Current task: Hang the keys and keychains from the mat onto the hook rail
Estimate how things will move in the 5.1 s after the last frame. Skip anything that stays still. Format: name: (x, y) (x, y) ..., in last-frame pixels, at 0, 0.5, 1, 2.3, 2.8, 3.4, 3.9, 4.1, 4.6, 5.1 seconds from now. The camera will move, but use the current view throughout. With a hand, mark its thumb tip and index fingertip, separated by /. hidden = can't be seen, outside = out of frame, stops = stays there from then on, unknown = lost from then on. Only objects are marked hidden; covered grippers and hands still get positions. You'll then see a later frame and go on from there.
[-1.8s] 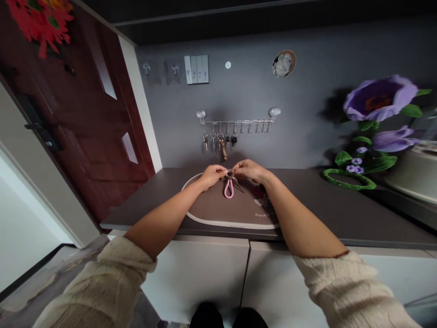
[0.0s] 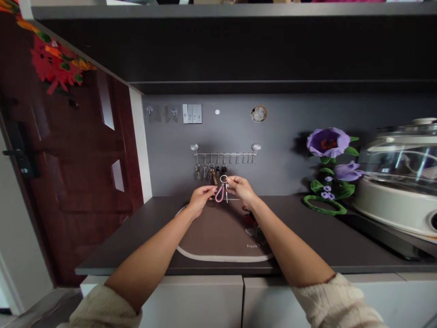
keys with pink loop strap: (222, 190) (229, 175) stops
black keys with dark brown fob: hidden hidden hidden (261, 221) (261, 221) (261, 221) (259, 222) (259, 222) (252, 213) (251, 208)
left hand: (216, 189)/(217, 187) (217, 191)/(218, 190) (218, 191)/(219, 191) (230, 187)/(230, 186) (233, 198)/(233, 198) (235, 199)/(235, 199) (234, 199)/(235, 199) (235, 199)/(234, 198) (238, 198)/(238, 196) (244, 202)/(242, 201)
right hand: (227, 179)/(227, 181) (234, 165)/(234, 166) (233, 163)/(234, 163) (243, 177)/(242, 176) (242, 197)/(244, 198) (246, 211)/(248, 211) (249, 214)/(248, 213) (249, 213)/(248, 213) (246, 203)/(245, 204) (246, 199)/(245, 200)

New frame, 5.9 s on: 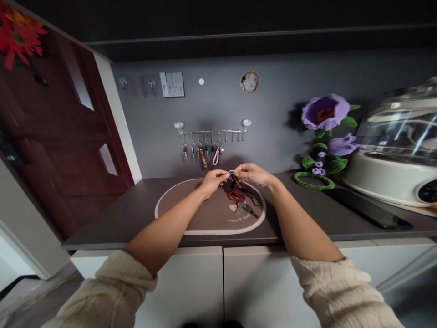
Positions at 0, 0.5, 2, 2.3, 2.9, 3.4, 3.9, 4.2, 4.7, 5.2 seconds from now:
black keys with dark brown fob: (233, 182) (233, 178) (229, 171) (231, 166) (235, 149) (233, 149) (232, 151) (231, 156) stops
left hand: (230, 175)/(230, 175) (231, 174)/(229, 171) (226, 165)/(226, 163) (227, 166)/(227, 163) (226, 168)/(226, 168) (226, 168)/(226, 168) (226, 170)/(226, 170) (229, 177)/(228, 176) (231, 190)/(229, 189) (233, 192)/(231, 191)
right hand: (236, 175)/(236, 174) (235, 170)/(236, 169) (234, 160)/(232, 161) (235, 155)/(234, 157) (239, 136)/(238, 139) (239, 138)/(238, 139) (238, 145)/(239, 143) (237, 156)/(238, 155) (236, 189)/(240, 192) (236, 193)/(235, 192)

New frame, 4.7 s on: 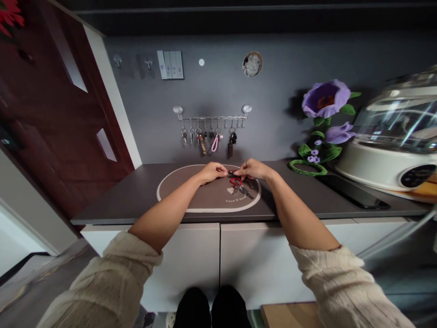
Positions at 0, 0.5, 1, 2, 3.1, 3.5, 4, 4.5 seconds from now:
keys with red loop strap: (236, 184) (236, 183) (233, 175) (226, 170) (228, 133) (228, 135) (228, 139) (225, 140)
left hand: (229, 175)/(228, 174) (231, 177)/(230, 176) (232, 174)/(232, 174) (226, 156)/(226, 156) (222, 153)/(222, 154) (223, 154)/(223, 155) (222, 155)/(222, 156) (225, 159)/(225, 160)
right hand: (234, 174)/(239, 176) (234, 177)/(234, 176) (233, 166)/(233, 163) (230, 158)/(228, 159) (229, 126)/(228, 127) (230, 126)/(228, 127) (230, 133)/(229, 133) (230, 143)/(230, 144)

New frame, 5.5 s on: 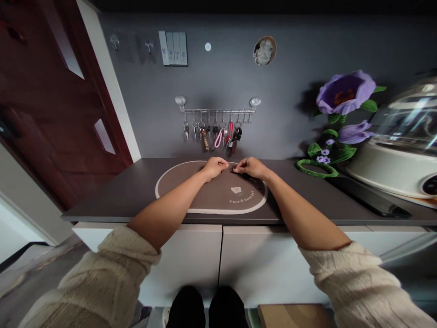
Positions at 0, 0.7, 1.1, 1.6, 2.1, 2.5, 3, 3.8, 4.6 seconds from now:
bunch of black and silver keys: hidden hidden hidden (253, 177) (250, 176) (244, 172) (238, 169) (236, 163) (250, 131)
left hand: (230, 165)/(229, 166) (229, 166)/(229, 166) (229, 166)/(229, 167) (230, 166)/(229, 166) (230, 164)/(230, 165) (237, 165)/(236, 166) (237, 161)/(237, 163) (234, 155)/(233, 155) (232, 156)/(231, 159)
right hand: (234, 171)/(236, 171) (235, 170)/(236, 170) (236, 171)/(237, 171) (241, 169)/(240, 167) (240, 167)/(240, 163) (238, 159)/(239, 154) (239, 154)/(239, 150) (238, 154)/(239, 156) (253, 123)/(252, 124)

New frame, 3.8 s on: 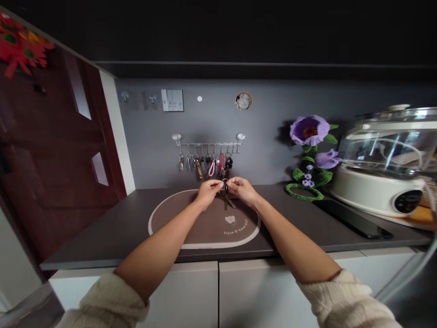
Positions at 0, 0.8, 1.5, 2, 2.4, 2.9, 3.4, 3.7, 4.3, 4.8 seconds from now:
bunch of black and silver keys: (225, 193) (236, 163) (234, 164) stops
keys with red tag: hidden (229, 199) (229, 199) (229, 199) (229, 199) (229, 199) (227, 196) (227, 197) (224, 196) (225, 191)
left hand: (224, 184)/(224, 183) (223, 185)/(222, 187) (222, 185)/(222, 186) (222, 185)/(222, 186) (221, 185)/(221, 187) (220, 187)/(220, 188) (221, 193)/(222, 193) (222, 196)/(223, 195) (224, 194)/(225, 195) (224, 187)/(223, 189)
right hand: (228, 183)/(229, 184) (239, 154)/(239, 155) (237, 155)/(237, 156) (236, 156)/(236, 158) (237, 158)/(237, 159) (235, 172)/(234, 173) (228, 197)/(228, 196) (229, 198)/(227, 198) (226, 193)/(227, 195) (227, 186)/(227, 188)

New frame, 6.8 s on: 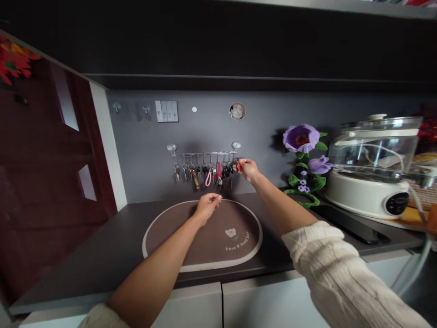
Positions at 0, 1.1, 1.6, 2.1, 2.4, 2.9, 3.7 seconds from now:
left hand: (222, 196)/(222, 200) (220, 194)/(220, 197) (214, 198)/(200, 176) (192, 233)/(169, 189) (177, 190)/(163, 175) (192, 168)/(188, 168) (198, 162)/(191, 163)
right hand: (238, 160)/(239, 162) (237, 168)/(237, 169) (232, 181)/(238, 171) (219, 222)/(231, 184) (228, 186)/(235, 169) (219, 169)/(232, 164) (221, 164)/(229, 162)

